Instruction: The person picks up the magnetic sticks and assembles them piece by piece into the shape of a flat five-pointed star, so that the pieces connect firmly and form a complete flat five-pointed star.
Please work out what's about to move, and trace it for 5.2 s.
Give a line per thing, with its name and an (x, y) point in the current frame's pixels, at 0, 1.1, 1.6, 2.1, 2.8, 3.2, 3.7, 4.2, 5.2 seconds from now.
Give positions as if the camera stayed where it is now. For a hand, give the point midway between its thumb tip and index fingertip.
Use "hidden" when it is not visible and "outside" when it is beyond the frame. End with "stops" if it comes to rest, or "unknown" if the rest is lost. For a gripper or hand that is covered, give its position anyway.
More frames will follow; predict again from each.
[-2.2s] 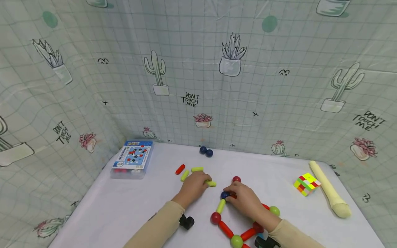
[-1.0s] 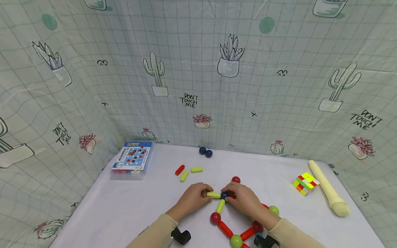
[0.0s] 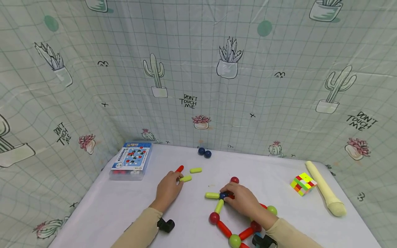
yellow-green magnetic stick: (185, 179) (203, 211) (205, 209) stops
dark blue magnetic ball: (207, 154) (207, 154) (207, 154) (207, 154) (207, 154) (207, 154) (209, 158) (210, 166) (203, 192)
left hand: (185, 180) (203, 208) (204, 205) (203, 199) (204, 162) (207, 154) (211, 157) (213, 167) (206, 191)

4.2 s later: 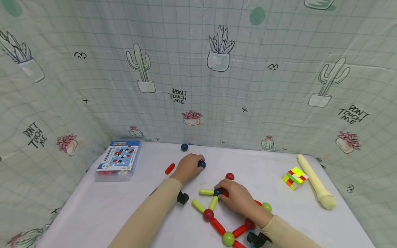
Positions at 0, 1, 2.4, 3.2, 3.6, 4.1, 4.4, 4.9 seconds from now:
yellow-green magnetic stick: (198, 206) (198, 206) (200, 204) (201, 203) (201, 204) (201, 203) (198, 197) (199, 198)
dark blue magnetic ball: (202, 164) (195, 192) (195, 193) (196, 194) (196, 193) (195, 191) (194, 187) (194, 187)
left hand: (205, 164) (198, 190) (198, 189) (198, 190) (199, 190) (199, 189) (197, 184) (222, 225)
right hand: (218, 191) (218, 191) (202, 213) (205, 216) (205, 216) (208, 213) (219, 201) (234, 192)

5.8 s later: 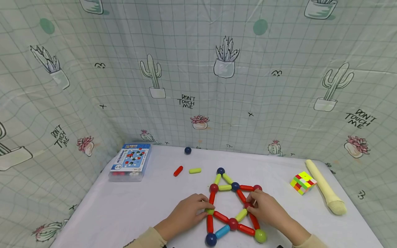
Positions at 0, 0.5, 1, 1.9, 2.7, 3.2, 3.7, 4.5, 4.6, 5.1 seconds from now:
yellow-green magnetic stick: (195, 170) (195, 170) (195, 170) (198, 180) (205, 185) stops
red magnetic stick: (178, 171) (178, 171) (178, 171) (178, 171) (178, 171) (178, 171) (185, 181) (196, 200) stops
left hand: (213, 211) (210, 204) (201, 185) (200, 179) (204, 183) (180, 170) (187, 181) (198, 196) (198, 194) (198, 191)
right hand: (247, 206) (245, 208) (225, 187) (217, 184) stops

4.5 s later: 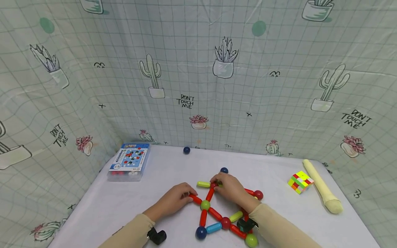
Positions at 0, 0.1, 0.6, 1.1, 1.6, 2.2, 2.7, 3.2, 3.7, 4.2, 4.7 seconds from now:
dark blue magnetic ball: (187, 150) (187, 150) (187, 150) (187, 150) (187, 150) (187, 151) (187, 160) (190, 177) (193, 182) stops
left hand: (197, 195) (197, 194) (197, 191) (187, 168) (186, 154) (191, 151) (193, 160) (194, 177) (195, 181) stops
right hand: (213, 184) (213, 184) (214, 184) (214, 184) (214, 184) (214, 184) (214, 184) (214, 184) (214, 184) (213, 187) (205, 203)

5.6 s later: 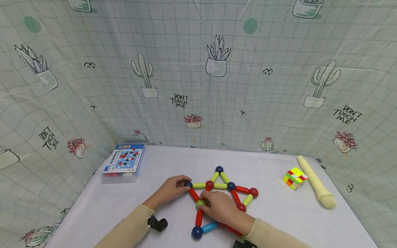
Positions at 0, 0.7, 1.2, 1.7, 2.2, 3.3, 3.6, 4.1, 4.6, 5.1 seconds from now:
magnetic stick and ball star frame: (220, 201) (203, 195) (203, 194) (204, 196) (204, 196) (204, 194) stops
yellow-green magnetic stick: (225, 178) (209, 173) (209, 173) (209, 172) stops
yellow-green magnetic stick: (215, 177) (200, 172) (199, 171) stops
yellow-green magnetic stick: (199, 185) (184, 180) stops
red magnetic stick: (194, 195) (178, 188) (177, 185) (178, 188) (179, 189) (180, 188) stops
dark blue magnetic ball: (219, 169) (205, 164) (205, 164) (204, 164) stops
dark blue magnetic ball: (188, 185) (173, 180) stops
left hand: (192, 183) (176, 178) (187, 195) (191, 197) (192, 197) (193, 195) (186, 189) (176, 181) stops
right hand: (200, 203) (222, 193) (222, 200) (220, 199) (218, 198) (218, 196) (223, 190) (234, 183) stops

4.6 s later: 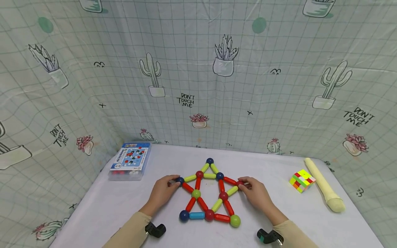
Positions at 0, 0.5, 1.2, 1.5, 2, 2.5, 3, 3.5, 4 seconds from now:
left hand: (182, 179) (184, 181) (200, 193) (199, 193) (199, 194) (198, 193) stops
right hand: (240, 182) (238, 184) (222, 196) stops

